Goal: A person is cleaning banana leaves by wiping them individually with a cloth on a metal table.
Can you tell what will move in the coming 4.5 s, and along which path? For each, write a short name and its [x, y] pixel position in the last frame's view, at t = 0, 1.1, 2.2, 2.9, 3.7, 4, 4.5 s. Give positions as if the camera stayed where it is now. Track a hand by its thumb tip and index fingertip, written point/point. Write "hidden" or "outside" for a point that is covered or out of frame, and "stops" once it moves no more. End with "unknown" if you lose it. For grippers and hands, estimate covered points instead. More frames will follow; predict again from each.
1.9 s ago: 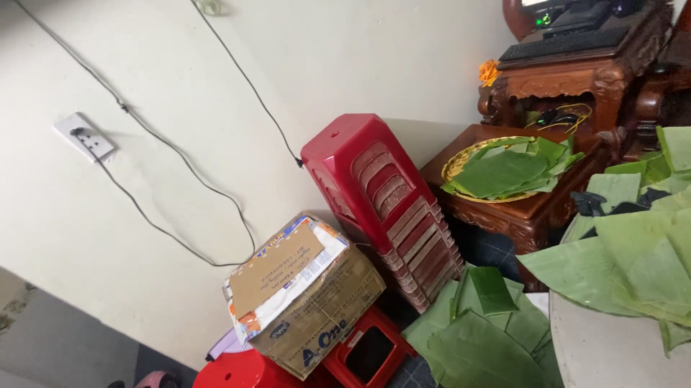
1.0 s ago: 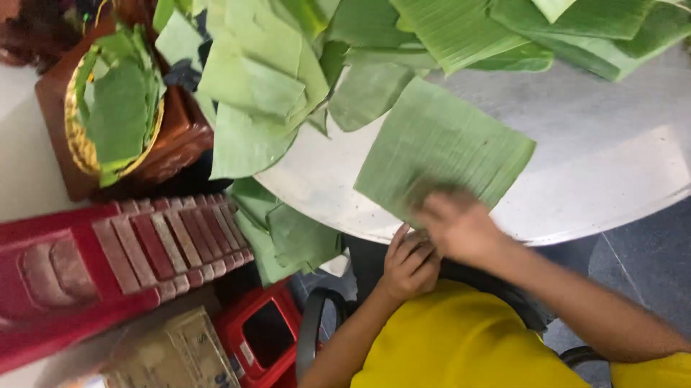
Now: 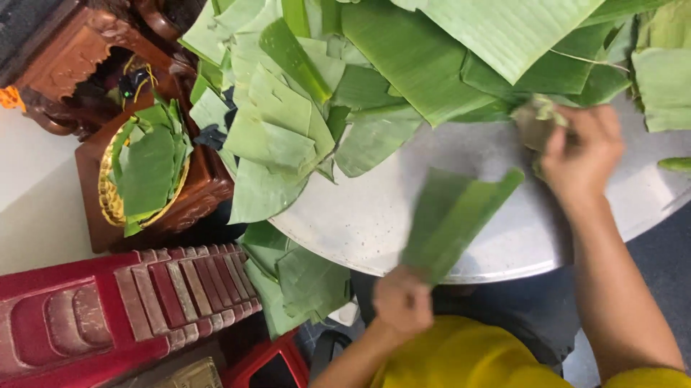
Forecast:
crumpled grey-brown cloth: [537, 121] [509, 122] [463, 115] [369, 180] [424, 244] [458, 210] [437, 226]
small square banana leaf: [451, 221] [438, 160] [440, 163] [450, 155] [452, 174] [477, 172] [470, 178]
left hand: [414, 279]/[414, 289] [423, 247]/[427, 235] [418, 227]/[421, 207] [410, 226]/[416, 215] [399, 201]/[379, 185] [447, 198]/[408, 160] [416, 161]/[372, 138]
right hand: [560, 126]/[552, 109] [498, 159]/[500, 147] [461, 136]/[445, 131] [381, 183]/[385, 181] [450, 263]/[431, 267] [457, 245]/[452, 249] [448, 253]/[428, 251]

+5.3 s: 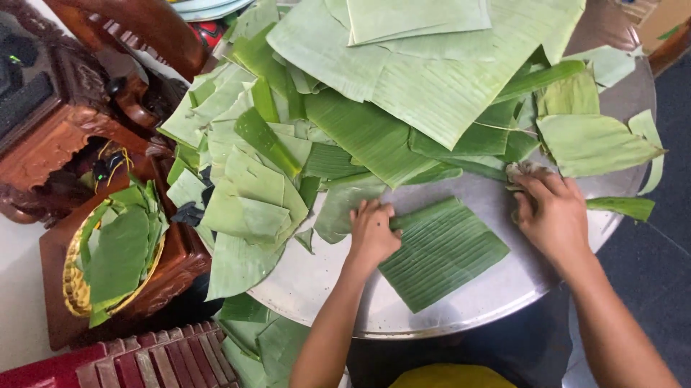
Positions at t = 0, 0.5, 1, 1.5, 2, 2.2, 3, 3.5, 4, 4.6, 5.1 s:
crumpled grey-brown cloth: [523, 176] [525, 209] [525, 209] [520, 184] [398, 287] [453, 210] [367, 251] [344, 259] [353, 246] [385, 281] [419, 252]
small square banana leaf: [441, 252] [223, 370] outside outside stops
broad banana leaf with ribbed edge: [419, 17] [415, 22] [385, 76] [385, 228] [402, 216] [391, 221] [404, 222] [411, 231] [410, 231] [408, 225] [425, 229]
left hand: [398, 234]/[390, 222] outside [246, 367]/[218, 362] [371, 303]/[367, 294] [401, 305]/[401, 304] [400, 303]/[399, 303] [397, 307]/[398, 304] [388, 294]/[388, 289] [389, 296]/[386, 300] [390, 297]/[349, 258] [432, 319]/[405, 297]
right hand: [526, 194]/[518, 177] [423, 58]/[422, 43] [431, 128]/[416, 121] [513, 212]/[505, 201] [414, 302]/[409, 296] [456, 233]/[454, 223] [363, 257]/[368, 255] [346, 255]/[346, 254] [356, 253]/[356, 247] [402, 284]/[389, 284] [429, 257]/[416, 257]

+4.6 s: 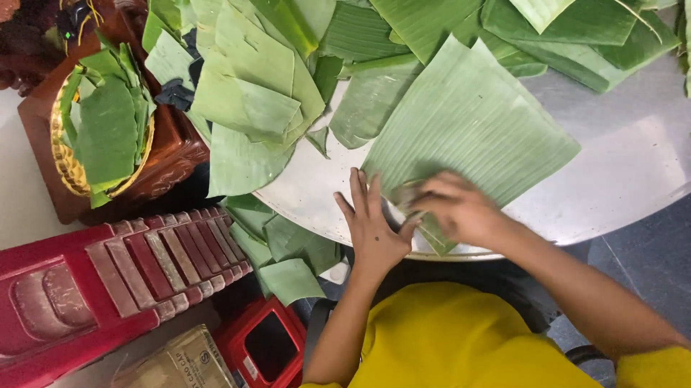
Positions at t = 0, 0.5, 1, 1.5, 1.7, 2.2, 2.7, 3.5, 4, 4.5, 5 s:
crumpled grey-brown cloth: [410, 198] [470, 170] [657, 130] [640, 140] [429, 194] [411, 182] [391, 129] [380, 134] [422, 231] [550, 166] [569, 165]
broad banana leaf with ribbed edge: [466, 140] [473, 148] [485, 165] [469, 139] [468, 134] [467, 133] [465, 135] [463, 136] [461, 156] [461, 165] [225, 188]
left hand: [417, 218]/[376, 172] [465, 250]/[437, 222] [411, 214]/[412, 225] [425, 194]/[413, 176] [445, 228]/[448, 224] [430, 228]/[435, 228] [432, 226]/[437, 223] [389, 205]/[377, 184] [375, 198]/[376, 167] [396, 213]/[431, 184] [215, 241]/[190, 227]
right hand: [432, 206]/[418, 204] [474, 179]/[458, 178] [667, 151]/[669, 120] [631, 162]/[623, 158] [444, 198]/[433, 190] [416, 192]/[407, 187] [427, 119]/[414, 119] [396, 136]/[386, 128] [436, 240]/[429, 242] [579, 182]/[568, 156] [586, 186]/[581, 156]

